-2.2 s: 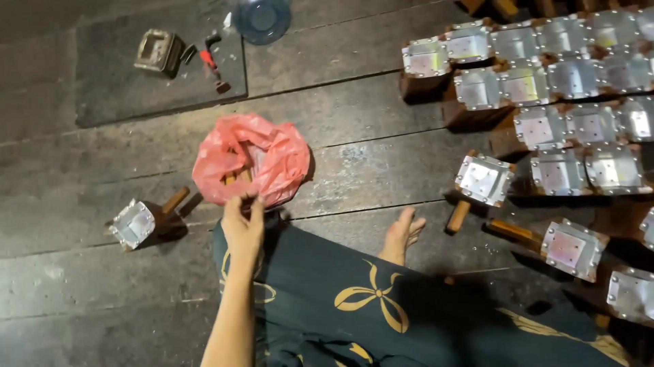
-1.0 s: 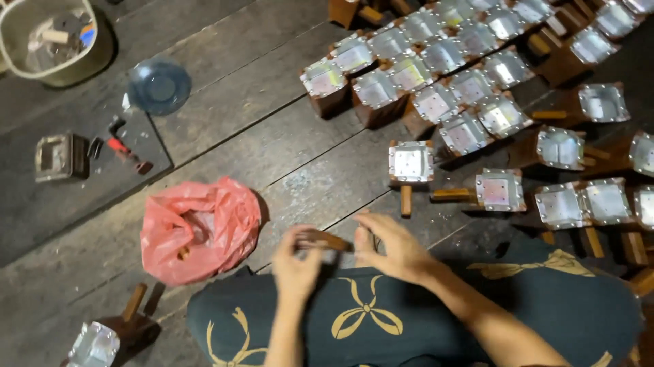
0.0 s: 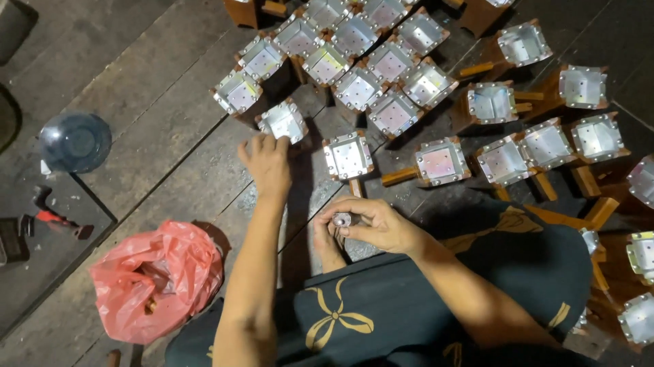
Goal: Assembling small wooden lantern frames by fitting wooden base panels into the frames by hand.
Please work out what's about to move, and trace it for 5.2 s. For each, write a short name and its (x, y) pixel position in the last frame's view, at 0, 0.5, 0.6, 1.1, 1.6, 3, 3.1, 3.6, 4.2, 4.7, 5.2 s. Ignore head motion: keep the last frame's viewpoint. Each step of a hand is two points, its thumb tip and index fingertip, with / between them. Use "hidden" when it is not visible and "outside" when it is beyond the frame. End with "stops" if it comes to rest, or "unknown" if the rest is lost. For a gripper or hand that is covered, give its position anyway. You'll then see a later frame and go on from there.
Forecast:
wooden lantern frame with metal top: (283, 124) (262, 230) (260, 227) (260, 226) (237, 248) (242, 246) (241, 245) (245, 244) stops
short wooden handle: (342, 221) (328, 253) (325, 254) (324, 234) (302, 248) (255, 261) (253, 261) (270, 256) (268, 262) (270, 264) (262, 264)
left hand: (279, 148)/(287, 144) (254, 259)/(257, 247) (260, 261)/(259, 246) (279, 238)/(239, 212) (238, 267)/(191, 241) (212, 256)/(198, 237) (213, 256)/(198, 238) (221, 256)/(204, 239) (223, 257)/(205, 239) (227, 257)/(207, 240) (231, 257)/(209, 240)
right hand: (339, 231)/(321, 217) (318, 257)/(307, 248) (317, 259)/(305, 250) (322, 243)/(307, 222) (299, 258)/(295, 240) (244, 260)/(251, 254) (244, 270)/(253, 249) (261, 253)/(267, 252) (261, 246)/(268, 259) (263, 254)/(272, 249) (259, 271)/(263, 249)

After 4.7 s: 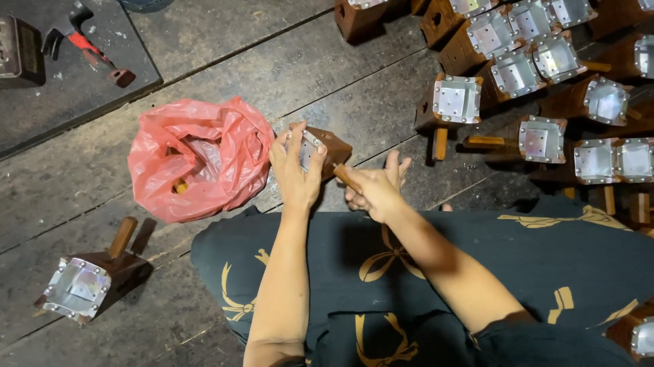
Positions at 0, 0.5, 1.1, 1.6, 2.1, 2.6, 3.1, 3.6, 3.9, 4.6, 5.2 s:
wooden lantern frame with metal top: (323, 153) (325, 153) (329, 154) (331, 153) (331, 151) (327, 151) (311, 150) (314, 148) (319, 151) (327, 135) (325, 146)
short wooden handle: (347, 178) (343, 174) (344, 175) (349, 172) (351, 175) (343, 169) (330, 161) (331, 158) (339, 162) (372, 155) (343, 150)
left hand: (323, 149)/(303, 124) (328, 151)/(306, 126) (337, 152)/(314, 127) (335, 149)/(313, 125) (338, 151)/(315, 126) (323, 146)/(304, 123) (280, 133)/(282, 116) (287, 134)/(282, 117) (301, 135)/(292, 116) (332, 162)/(288, 106) (308, 144)/(290, 118)
right hand: (347, 165)/(353, 164) (338, 180)/(350, 160) (335, 174)/(356, 182) (338, 175)/(355, 171) (349, 162)/(353, 183) (345, 166)/(348, 158) (327, 168)/(346, 170) (331, 169)/(333, 153) (340, 164)/(350, 160) (366, 145)/(361, 167) (366, 139)/(358, 152)

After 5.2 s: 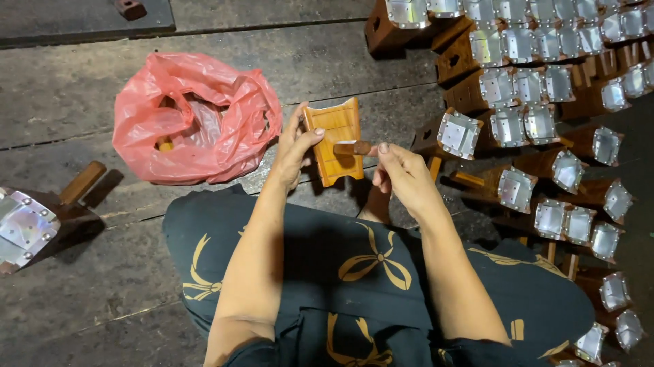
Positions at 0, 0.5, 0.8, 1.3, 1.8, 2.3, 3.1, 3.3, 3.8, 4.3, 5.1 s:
wooden lantern frame with metal top: (334, 141) (326, 135) (329, 132) (337, 134) (343, 138) (340, 136) (340, 135) (338, 135) (340, 127) (334, 129) (339, 133)
short wooden handle: (355, 149) (348, 160) (347, 162) (349, 169) (359, 169) (354, 166) (361, 169) (362, 170) (349, 172) (349, 164) (348, 172)
left hand: (321, 134)/(303, 104) (334, 140)/(294, 99) (339, 149)/(301, 106) (349, 156)/(311, 109) (359, 160)/(322, 114) (351, 158)/(317, 111) (347, 157)/(314, 108) stops
right hand: (382, 143)/(367, 155) (351, 170)/(357, 153) (345, 168)/(355, 174) (340, 175)/(359, 167) (358, 168)/(362, 178) (346, 179)/(360, 165) (341, 173)/(353, 174) (343, 170)/(353, 177) (351, 157)/(368, 165) (345, 170)/(356, 165) (345, 170)/(347, 169)

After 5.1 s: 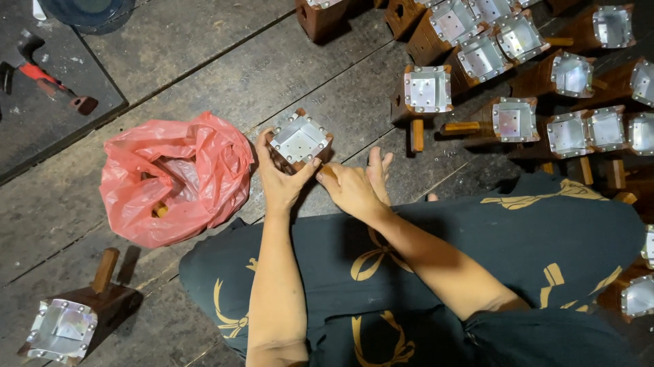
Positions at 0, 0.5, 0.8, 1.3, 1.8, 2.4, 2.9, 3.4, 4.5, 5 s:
wooden lantern frame with metal top: (300, 142) (301, 146) (293, 143) (288, 145) (290, 146) (292, 150) (280, 145) (295, 150) (311, 165) (313, 164)
short wooden handle: (327, 173) (322, 181) (323, 177) (324, 183) (329, 183) (322, 183) (319, 178) (338, 176) (349, 184) (346, 187)
left hand: (317, 159)/(266, 126) (315, 160)/(265, 129) (309, 159)/(252, 133) (305, 161)/(245, 135) (307, 161)/(249, 132) (312, 163)/(253, 134) (307, 159)/(239, 137) (295, 173)/(244, 129) (298, 167)/(292, 131) (309, 177)/(290, 128)
right hand: (321, 174)/(327, 170) (326, 167)/(331, 185) (319, 169)/(326, 195) (319, 162)/(323, 182) (319, 170)/(319, 188) (313, 184)/(323, 187) (313, 180)/(324, 179) (335, 156)/(331, 184) (348, 169)/(348, 177) (339, 193)/(346, 182)

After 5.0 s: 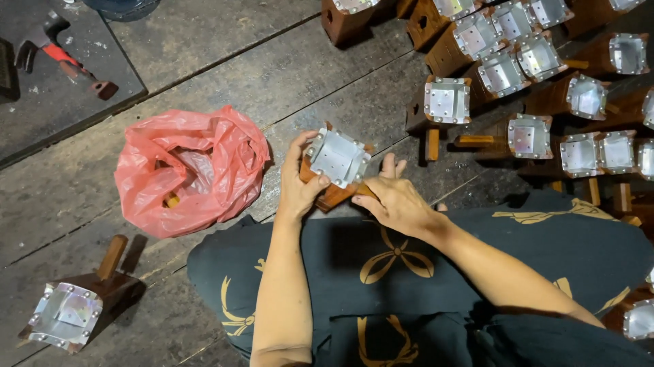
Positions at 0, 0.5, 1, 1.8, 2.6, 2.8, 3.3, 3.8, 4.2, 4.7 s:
wooden lantern frame with metal top: (335, 166) (331, 162) (326, 158) (330, 160) (336, 164) (334, 163) (334, 180) (335, 182) (348, 157) (342, 169)
short wooden handle: (365, 191) (360, 181) (364, 176) (363, 178) (372, 189) (371, 187) (370, 204) (382, 167) (389, 144) (376, 198)
left hand: (332, 178)/(313, 128) (329, 176)/(308, 127) (319, 169)/(302, 128) (321, 171)/(303, 127) (328, 180)/(306, 129) (327, 174)/(308, 129) (304, 137)/(344, 147) (304, 138)/(352, 146) (326, 143)/(334, 155) (307, 156)/(332, 142)
right hand: (357, 197)/(364, 186) (364, 179)/(367, 185) (361, 186)/(369, 172) (359, 186)/(366, 173) (360, 189)/(365, 177) (363, 191)/(367, 179) (364, 222)/(343, 189) (343, 188)/(332, 198) (426, 81)/(405, 97) (414, 124)/(379, 90)

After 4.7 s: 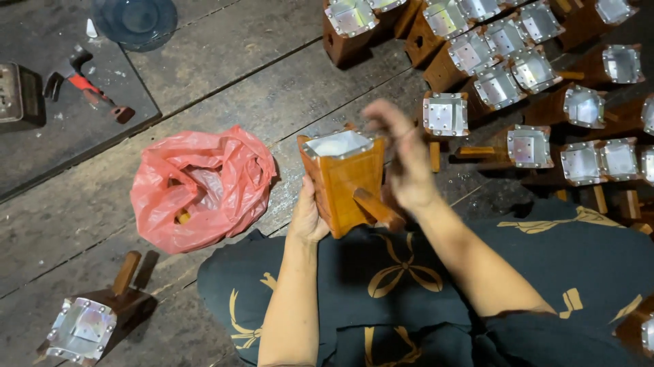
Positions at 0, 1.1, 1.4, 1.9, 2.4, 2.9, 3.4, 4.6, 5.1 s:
wooden lantern frame with metal top: (343, 181) (360, 178) (383, 210) (447, 323) (449, 339) (451, 208) (457, 218) (433, 176) (433, 181)
short wooden handle: (377, 209) (337, 239) (371, 282) (391, 283) (412, 283) (435, 283) (444, 295) (389, 156) (385, 168)
left hand: (309, 170)/(333, 157) (315, 186)/(335, 189) (364, 266)/(400, 279) (433, 356)/(382, 264) (406, 318)/(431, 271) (454, 297)/(456, 283) (428, 281)/(468, 280) (484, 304)/(477, 277) (454, 290)/(452, 271)
right hand: (407, 137)/(374, 106) (390, 199)/(355, 123) (452, 239)/(373, 150) outside/(441, 280) outside/(470, 298) (523, 225)/(427, 167) (534, 218)/(434, 171) (493, 138)/(439, 145) (491, 140)/(437, 148)

